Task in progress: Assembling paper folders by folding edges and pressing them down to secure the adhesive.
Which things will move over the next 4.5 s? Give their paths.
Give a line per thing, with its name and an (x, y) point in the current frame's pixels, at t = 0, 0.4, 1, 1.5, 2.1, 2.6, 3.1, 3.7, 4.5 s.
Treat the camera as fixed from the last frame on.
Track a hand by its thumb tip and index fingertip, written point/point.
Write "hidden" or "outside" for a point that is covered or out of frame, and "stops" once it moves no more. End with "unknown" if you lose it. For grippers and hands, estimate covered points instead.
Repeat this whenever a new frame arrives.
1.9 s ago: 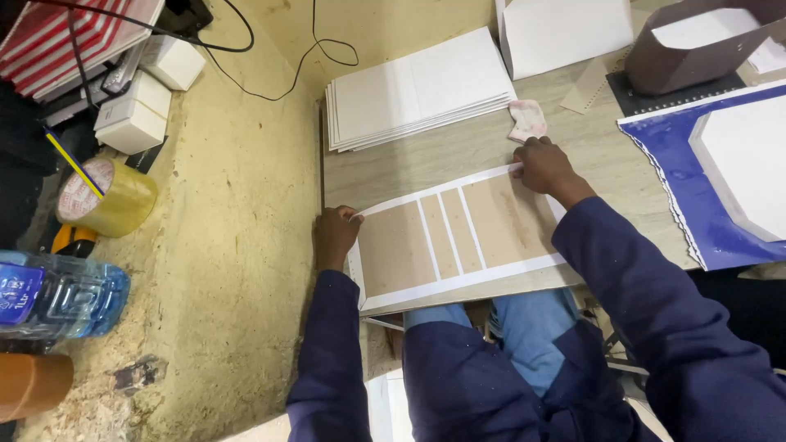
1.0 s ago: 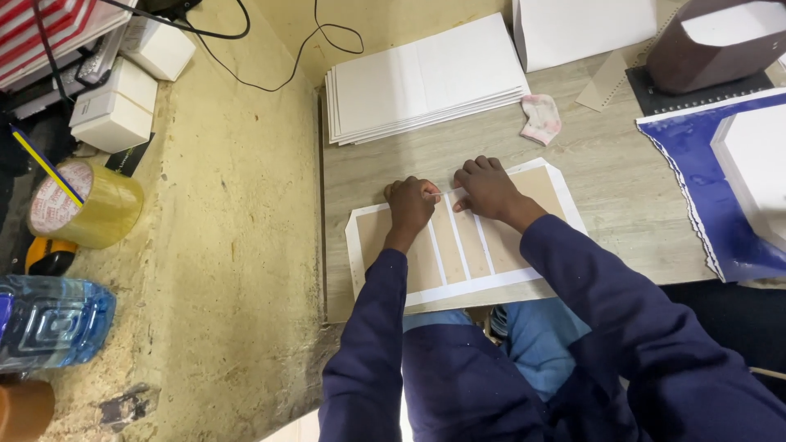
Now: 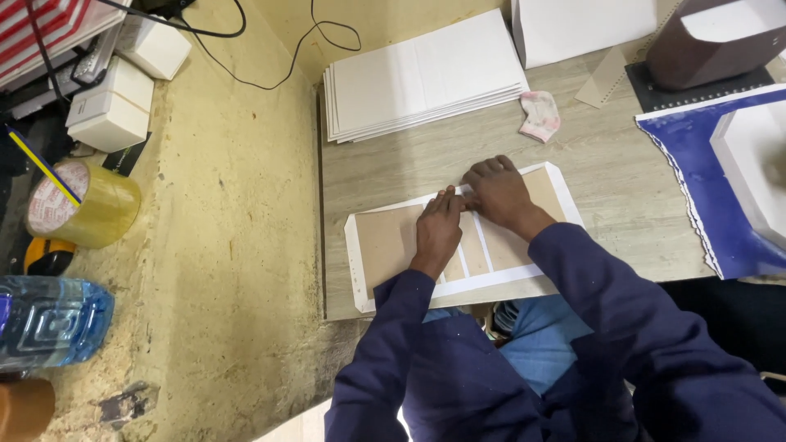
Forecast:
left hand: (451, 212)/(458, 201) (451, 210)/(459, 203) (433, 214)/(428, 206) (455, 207)/(439, 193) (424, 213)/(410, 194) (406, 219)/(403, 210) (403, 232)/(391, 203) (412, 226)/(392, 211) (407, 227)/(383, 210)
right hand: (462, 202)/(467, 182) (469, 202)/(470, 191) (461, 202)/(466, 190) (459, 202)/(463, 187) (466, 200)/(479, 191) (477, 197)/(489, 188) (495, 191)/(513, 170) (502, 189)/(511, 183) (523, 131)/(519, 109)

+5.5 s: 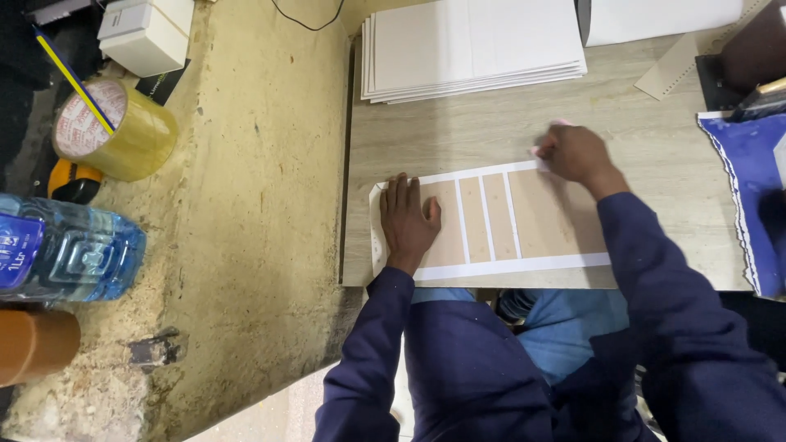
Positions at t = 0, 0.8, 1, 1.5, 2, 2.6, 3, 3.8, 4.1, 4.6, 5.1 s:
white-edged cardboard folder cover: (488, 220) (488, 224) (486, 224) (491, 220) (492, 220) (472, 276) (477, 265) (476, 268) (479, 269) (482, 274) (485, 275)
small pink and white cloth: (549, 145) (451, 149) (432, 152) (431, 151) (532, 107) stops
left hand: (434, 198)/(416, 180) (432, 201)/(418, 185) (433, 202)/(422, 194) (429, 201)/(427, 218) (470, 313)/(478, 315) (372, 220)/(363, 209) (383, 190)/(393, 183) (393, 195)/(391, 188) (396, 193)/(394, 188) (397, 193)/(396, 186) (402, 195)/(401, 188)
right hand: (539, 152)/(548, 150) (435, 167)/(442, 165) (418, 167)/(424, 168) (419, 168)/(423, 166) (491, 189)/(493, 155) (510, 254)/(517, 243) (512, 150)/(502, 145) (506, 157)/(508, 152) (508, 157)/(512, 151) (523, 164)/(514, 161) (521, 162)/(521, 167)

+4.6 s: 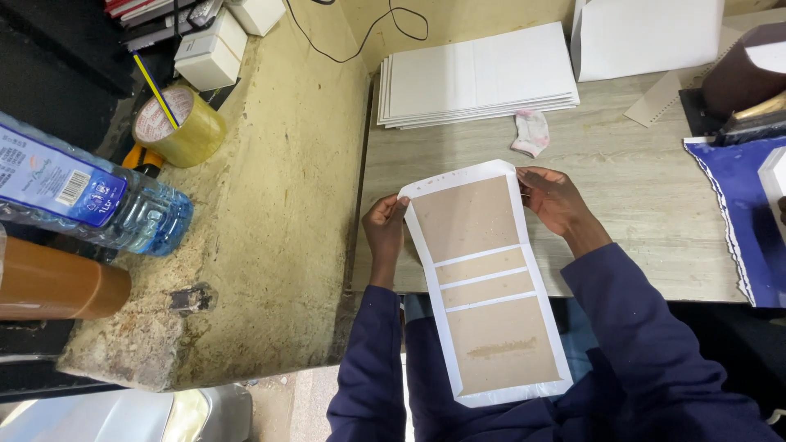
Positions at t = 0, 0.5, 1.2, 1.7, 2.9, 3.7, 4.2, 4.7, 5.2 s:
left hand: (406, 199)/(404, 193) (410, 200)/(409, 195) (411, 205)/(407, 195) (404, 211)/(410, 203) (394, 195)/(414, 193) (423, 190)/(424, 187) (424, 190)/(426, 187) (434, 210)/(431, 200) (431, 212)/(431, 194)
right hand: (519, 174)/(511, 172) (518, 175)/(518, 179) (516, 172)/(519, 178) (517, 173)/(519, 179) (517, 175)/(519, 181) (501, 175)/(500, 171) (434, 208)/(439, 183) (444, 210)/(444, 204) (493, 197)/(499, 171)

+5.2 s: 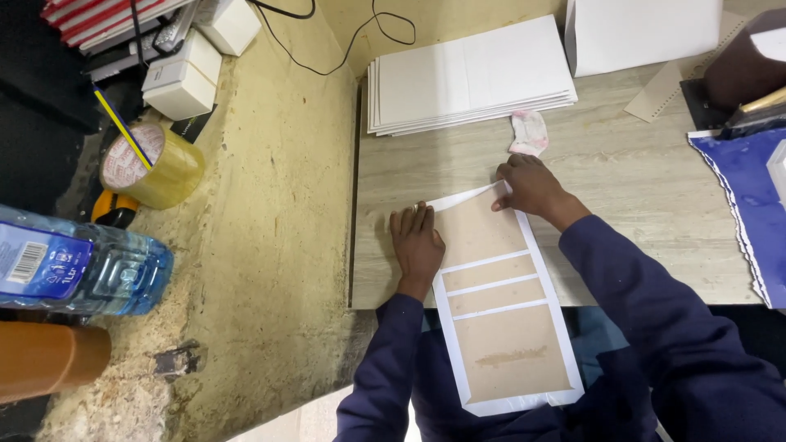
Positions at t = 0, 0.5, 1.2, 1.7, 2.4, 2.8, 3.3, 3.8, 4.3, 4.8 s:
white-edged cardboard folder cover: (491, 282) (493, 285) (493, 283) (492, 285) (492, 283) (492, 286) (493, 288) (503, 268) (491, 282) (487, 286)
small pink and white cloth: (528, 133) (528, 133) (525, 133) (441, 187) (476, 176) (438, 192) (558, 160) stops
left hand: (432, 226)/(431, 208) (433, 222)/(431, 208) (447, 220)/(447, 203) (447, 221)/(449, 211) (449, 223)/(451, 215) (445, 229)/(450, 226) (444, 221)/(450, 218) (402, 217)/(412, 213) (402, 216)/(412, 220) (409, 207)/(414, 201)
right hand: (495, 208)/(501, 180) (491, 204)/(503, 193) (542, 157)/(529, 137) (451, 202)/(447, 195) (481, 192)/(484, 187) (447, 201)/(446, 198) (495, 259)/(478, 256) (476, 322)/(487, 340) (539, 177)/(552, 176) (517, 177)/(513, 173)

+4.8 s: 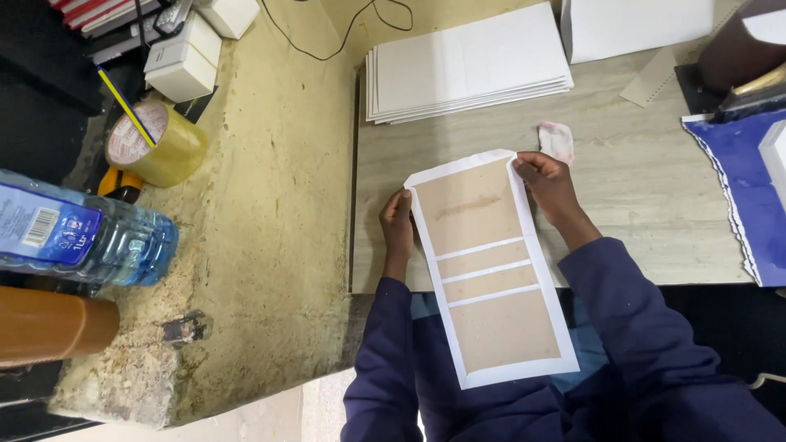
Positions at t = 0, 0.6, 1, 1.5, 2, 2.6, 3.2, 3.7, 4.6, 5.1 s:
white-edged cardboard folder cover: (486, 270) (489, 276) (488, 278) (487, 281) stops
left hand: (409, 192)/(414, 187) (413, 194)/(411, 186) (412, 193)/(412, 187) (413, 193)/(413, 190) (408, 197)/(412, 200) (414, 192)/(415, 199) (417, 201)/(421, 197) (425, 216)/(425, 211) (443, 224)/(433, 205) (435, 222)/(439, 209)
right hand: (516, 162)/(512, 158) (512, 165)/(514, 159) (515, 162)/(514, 163) (514, 169)/(510, 174) (518, 170)/(511, 172) (519, 171)/(513, 173) (497, 188)/(492, 182) (433, 222)/(436, 200) (444, 223)/(462, 195) (458, 214)/(479, 183)

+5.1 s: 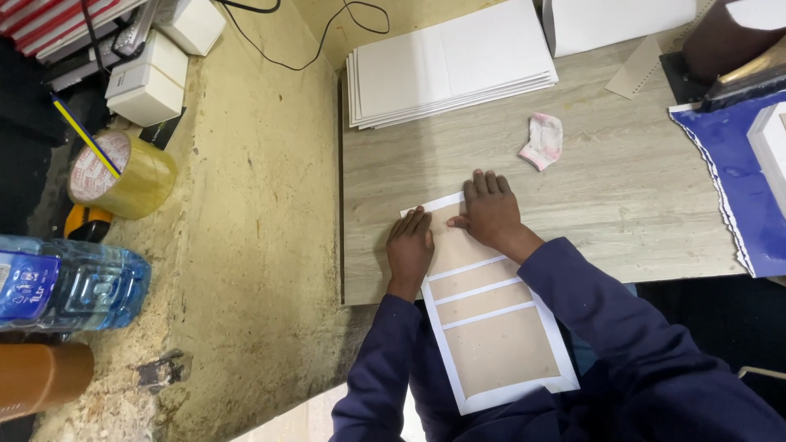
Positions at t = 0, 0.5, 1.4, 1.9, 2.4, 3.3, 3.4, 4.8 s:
white-edged cardboard folder cover: (481, 290) (483, 290) (482, 289) (478, 288) (477, 290) (479, 290) (482, 291) (475, 206)
small pink and white cloth: (542, 140) (542, 140) (442, 181) (485, 181) (406, 203) (553, 175) (552, 177) (640, 143)
left hand: (426, 228)/(429, 215) (439, 222)/(441, 193) (425, 219)/(430, 209) (422, 221)/(426, 214) (424, 228)/(427, 230) (424, 308)/(418, 308) (425, 301)/(418, 298) (495, 262)/(494, 238)
right hand: (448, 220)/(468, 186) (450, 221)/(473, 201) (441, 188)/(441, 175) (483, 186)/(486, 181) (411, 211)/(416, 203) (557, 162)/(561, 163) (553, 163)/(559, 163) (684, 126)/(653, 129)

